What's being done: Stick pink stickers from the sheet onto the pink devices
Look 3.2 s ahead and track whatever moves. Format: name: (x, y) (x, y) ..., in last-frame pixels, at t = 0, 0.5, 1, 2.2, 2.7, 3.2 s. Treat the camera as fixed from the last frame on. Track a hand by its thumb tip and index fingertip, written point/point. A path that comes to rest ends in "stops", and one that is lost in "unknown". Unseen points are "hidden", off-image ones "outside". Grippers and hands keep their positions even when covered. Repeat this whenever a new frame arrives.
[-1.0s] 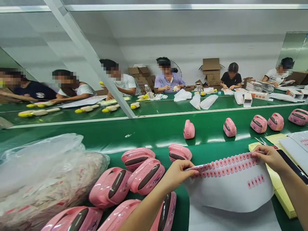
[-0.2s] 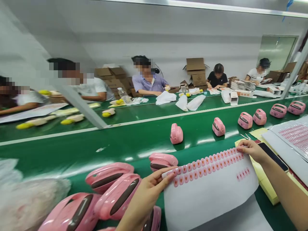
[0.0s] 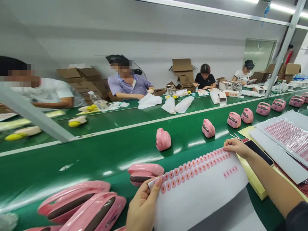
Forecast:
white sheet of pink oval stickers: (200, 191) (195, 188) (193, 186) (196, 187) stops
left hand: (160, 177)/(163, 178) (166, 185)/(163, 178) (183, 187)/(183, 176) (193, 181)/(185, 170) (191, 186)/(179, 174) (186, 187)/(176, 177)
right hand: (220, 147)/(225, 151) (213, 156)/(212, 151) (202, 168)/(202, 157) (201, 174)/(201, 159) (233, 121)/(232, 116) (242, 112)/(243, 113)

